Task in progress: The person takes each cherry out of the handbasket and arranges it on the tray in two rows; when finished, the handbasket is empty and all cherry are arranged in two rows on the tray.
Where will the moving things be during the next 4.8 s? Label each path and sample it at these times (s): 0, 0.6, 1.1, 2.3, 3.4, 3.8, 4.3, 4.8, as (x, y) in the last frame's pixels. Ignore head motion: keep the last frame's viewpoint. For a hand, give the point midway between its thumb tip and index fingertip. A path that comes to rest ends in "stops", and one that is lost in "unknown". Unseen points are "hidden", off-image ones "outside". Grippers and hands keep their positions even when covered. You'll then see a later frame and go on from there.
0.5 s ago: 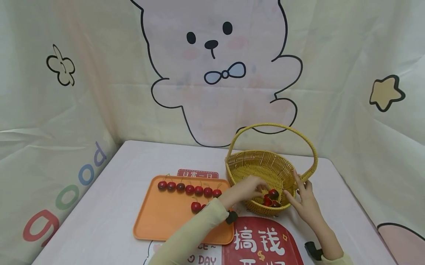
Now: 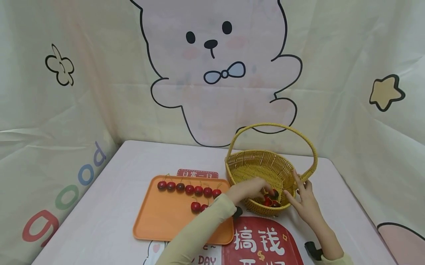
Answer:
red cherry: (268, 198) (268, 197) (268, 189) (247, 180) (215, 184) (205, 187) (190, 194) (182, 202)
left hand: (274, 199) (273, 199) (273, 192) (257, 183) (222, 186) (211, 189) (196, 195) (189, 205)

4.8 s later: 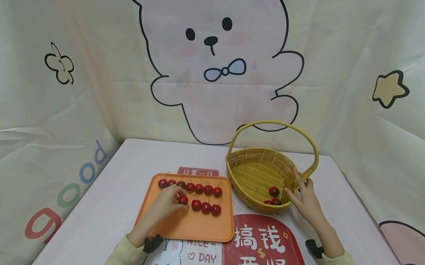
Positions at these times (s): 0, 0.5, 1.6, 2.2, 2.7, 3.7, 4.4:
left hand: (189, 202) (189, 206) (190, 203) (200, 193) (227, 190) (269, 196) (274, 201)

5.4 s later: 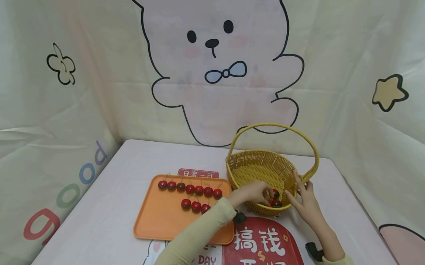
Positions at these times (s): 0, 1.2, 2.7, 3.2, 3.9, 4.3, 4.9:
red cherry: (269, 202) (256, 187) (197, 179) (182, 187) (176, 198) (177, 202) (177, 202)
left hand: (275, 204) (264, 189) (202, 183) (188, 190) (182, 203) (182, 205) (182, 206)

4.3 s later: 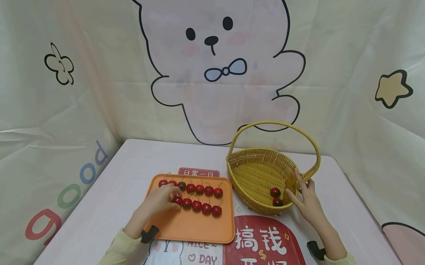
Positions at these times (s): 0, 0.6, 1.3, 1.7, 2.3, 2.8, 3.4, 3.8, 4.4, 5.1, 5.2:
left hand: (182, 204) (183, 205) (182, 201) (196, 196) (232, 194) (260, 194) (278, 195) (280, 195) (282, 195) (281, 188) (281, 188)

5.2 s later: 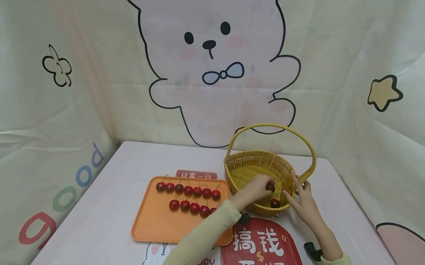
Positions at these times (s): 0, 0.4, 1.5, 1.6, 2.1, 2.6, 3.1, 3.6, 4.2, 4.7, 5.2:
red cherry with dark patch: (270, 186) (265, 184) (232, 181) (228, 181) (208, 181) (189, 185) (175, 190) (166, 200) stops
left hand: (278, 189) (273, 186) (239, 183) (235, 183) (215, 185) (195, 189) (180, 193) (171, 202) (170, 205) (170, 205) (173, 201)

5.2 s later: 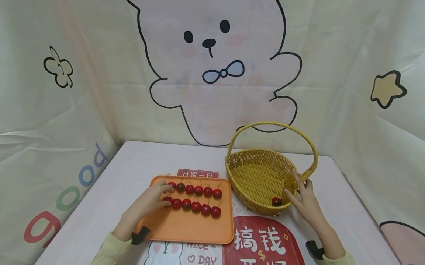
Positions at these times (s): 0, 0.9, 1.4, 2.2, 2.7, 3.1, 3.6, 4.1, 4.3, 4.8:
dark red cherry: (276, 202) (276, 202) (276, 202) (276, 202) (276, 202) (276, 202) (277, 201) (276, 197) (275, 195) (272, 191)
left hand: (175, 200) (212, 193) (238, 192) (272, 196) (281, 199) (283, 201) (285, 204) (283, 199) (282, 197) (280, 193)

